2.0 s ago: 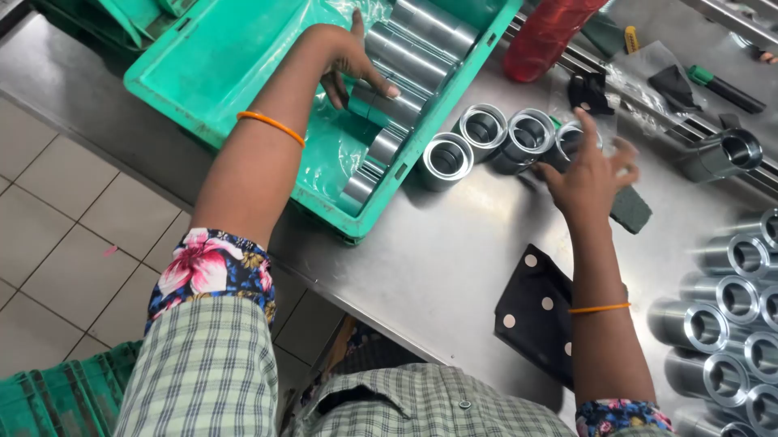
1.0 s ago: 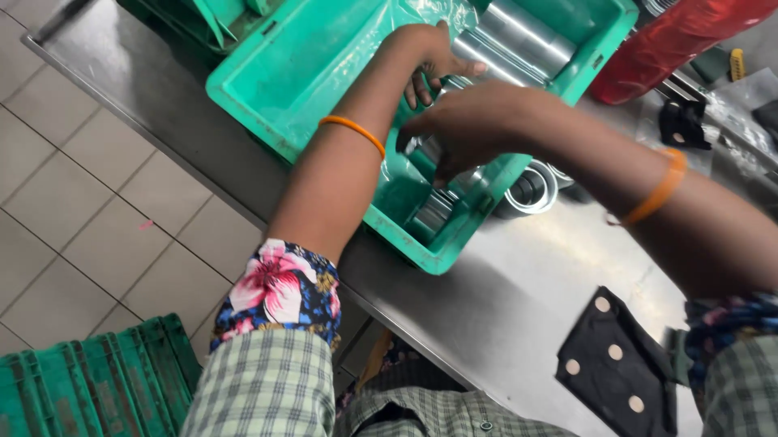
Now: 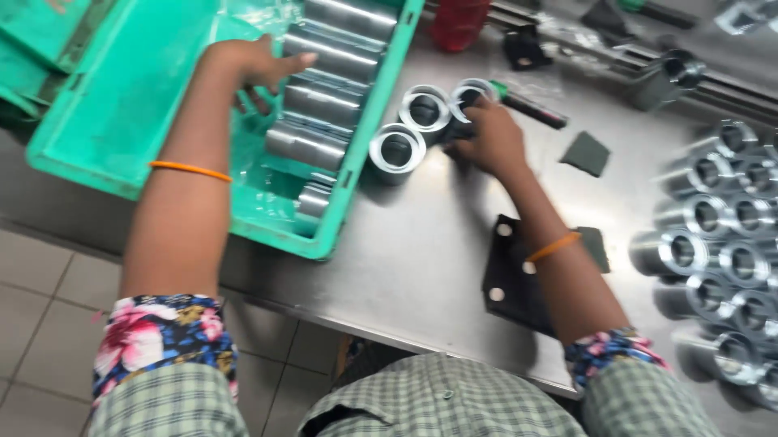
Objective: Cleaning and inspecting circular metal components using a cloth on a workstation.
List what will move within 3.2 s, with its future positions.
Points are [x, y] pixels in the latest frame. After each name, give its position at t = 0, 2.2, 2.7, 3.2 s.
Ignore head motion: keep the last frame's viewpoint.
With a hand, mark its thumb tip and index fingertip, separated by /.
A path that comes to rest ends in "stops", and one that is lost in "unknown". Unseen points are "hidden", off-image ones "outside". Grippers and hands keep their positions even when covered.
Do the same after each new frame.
stack of steel rings: [470, 106] [252, 262] stops
stack of steel rings: [424, 114] [452, 89] [292, 146] [255, 177]
clear plastic liner sheet: [249, 73] hidden hidden [216, 93]
right hand: [452, 145]/[466, 121] [437, 102]/[447, 93] [254, 146]/[224, 129] [212, 175]/[199, 162]

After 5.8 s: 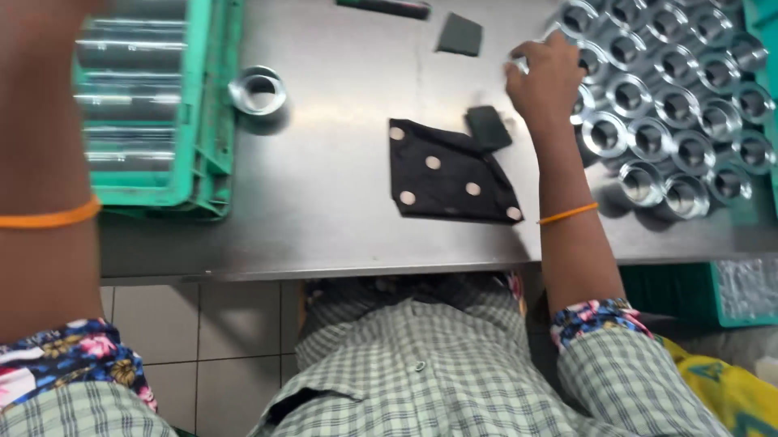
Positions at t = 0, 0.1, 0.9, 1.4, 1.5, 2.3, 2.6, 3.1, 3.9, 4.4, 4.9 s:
shiny steel ring: [535, 63] [537, 61] [442, 79] [453, 55] [451, 64] [448, 108] [448, 109] [447, 111] [442, 113] [457, 109] [450, 99]
dark green scouring pad: [487, 127] [487, 127] hidden hidden hidden [452, 91] hidden hidden hidden [450, 69] hidden
right hand: [507, 69]/[517, 56] [515, 73]/[532, 49] [449, 72]/[435, 46] [441, 80]/[431, 66] [443, 96]/[429, 101] [448, 39]/[420, 74] [390, 76]/[390, 82] [398, 59]/[391, 68] [397, 63]/[375, 59] [453, 39]/[421, 55] [451, 62]/[450, 49]

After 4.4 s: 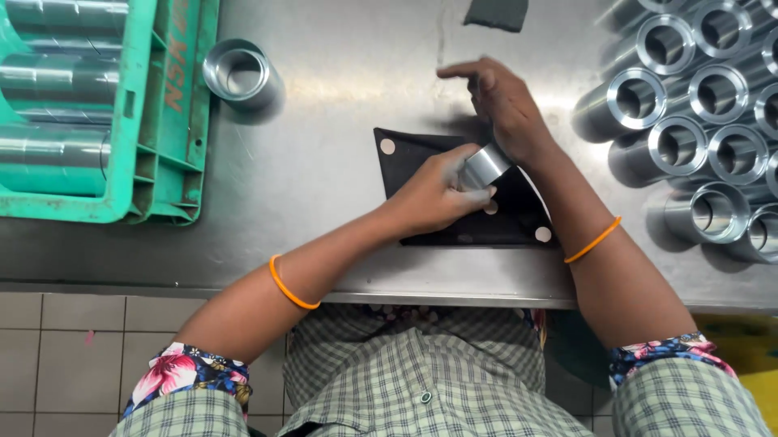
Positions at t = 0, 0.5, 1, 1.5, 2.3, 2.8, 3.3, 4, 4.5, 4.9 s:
shiny steel ring: [484, 166] [480, 156] [502, 139] [497, 136] [456, 126] [435, 161] [339, 84] [315, 110] stops
shiny steel ring: [637, 98] [637, 98] [637, 98] [637, 98] [637, 98] [637, 98] [621, 97] [484, 144] [497, 139] [478, 143]
dark green scouring pad: [479, 100] hidden hidden hidden [515, 136] [515, 136] [515, 136] hidden hidden [515, 124]
left hand: [493, 193]/[493, 174] [494, 186]/[491, 159] [495, 181]/[503, 153] [482, 195]/[484, 159] [410, 106]/[445, 127] [386, 95]/[464, 99] [364, 101]/[354, 85] [483, 192]/[489, 153] [492, 199]/[492, 155] [492, 200]/[485, 152]
right hand: [486, 76]/[443, 80] [481, 84]/[481, 65] [480, 155]/[468, 133] [482, 146]/[475, 107] [473, 146]/[455, 140] [471, 181]/[460, 138] [576, 101]/[608, 72] [474, 142]/[461, 118] [489, 146]/[481, 102] [501, 140]/[486, 136]

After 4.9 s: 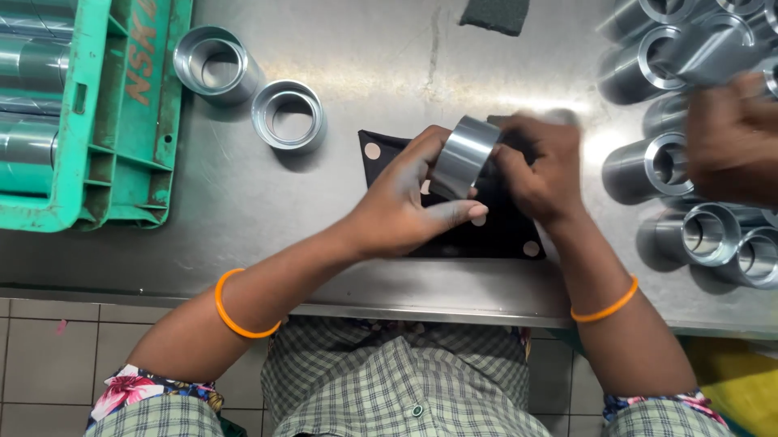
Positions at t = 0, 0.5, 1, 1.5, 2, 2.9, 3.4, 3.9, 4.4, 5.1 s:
shiny steel ring: [464, 158] [471, 185] [464, 183] [439, 180] [445, 161] [460, 115] [478, 108] [451, 95] [404, 104] [371, 83]
shiny steel ring: hidden hidden [628, 102] [628, 102] [628, 102] [628, 102] [628, 102] [628, 102] [628, 102] [634, 67]
dark green scouring pad: [508, 131] [497, 116] [475, 119] hidden hidden hidden hidden hidden [513, 125] [513, 125]
left hand: [480, 213]/[475, 162] [484, 211]/[474, 194] [472, 207]/[476, 173] [462, 206]/[470, 178] [463, 200]/[465, 174] [473, 153]/[480, 132] [476, 171]/[475, 136] [426, 100]/[448, 110] [350, 65]/[420, 63] [408, 99]/[397, 36]
right hand: [492, 148]/[478, 142] [493, 117]/[486, 105] [461, 115]/[427, 76] [420, 129]/[400, 111] [393, 149]/[394, 108] [513, 76]/[488, 61] [468, 122]/[454, 89] [467, 101]/[460, 59] [444, 148]/[435, 123] [607, 49]/[634, 35]

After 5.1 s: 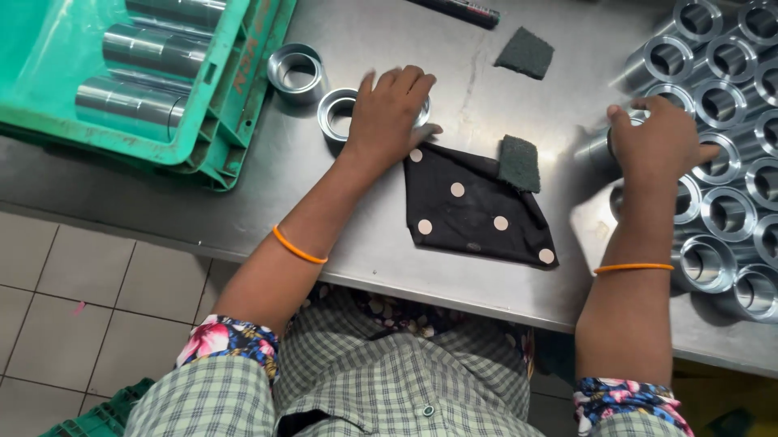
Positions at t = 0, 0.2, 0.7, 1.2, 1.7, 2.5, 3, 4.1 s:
shiny steel ring: [342, 117] [347, 108] [344, 53] [311, 35] stops
shiny steel ring: [411, 109] [410, 94] outside [355, 1] [343, 3] stops
shiny steel ring: [632, 127] [617, 141] [634, 153] [569, 141] [520, 135] [507, 124] [493, 166] hidden
left hand: [435, 132]/[433, 78] [446, 107]/[439, 68] outside [387, 8]/outside [515, 159]/[517, 153] [513, 172]/[512, 132] [507, 198]/[494, 181] [512, 206]/[509, 177]
right hand: [609, 111]/[633, 103] [583, 131]/[620, 111] [583, 153]/[598, 131] [567, 145]/[572, 105] [511, 123]/[513, 96] [500, 140]/[489, 146] [507, 122]/[504, 116] [435, 138]/[435, 134]

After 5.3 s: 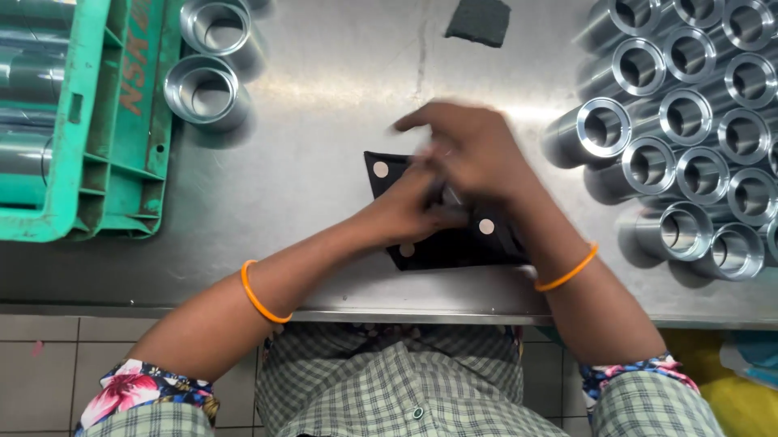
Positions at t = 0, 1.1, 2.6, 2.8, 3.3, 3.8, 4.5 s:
shiny steel ring: [450, 192] [468, 124] [413, 133] [427, 143] [409, 148] [357, 92] [308, 69]
shiny steel ring: [603, 126] [603, 126] [603, 126] [603, 126] [603, 126] [569, 73] [481, 156]
left hand: [464, 217]/[466, 186] [474, 181]/[469, 141] [361, 88]/[434, 87] [395, 89]/[446, 89] [431, 135]/[398, 44] [400, 118]/[397, 55] [474, 199]/[469, 171]
right hand: [414, 132]/[405, 127] [464, 138]/[451, 102] [459, 151]/[440, 116] [430, 203]/[412, 135] [477, 136]/[484, 136] [540, 90]/[555, 65] [456, 138]/[451, 112]

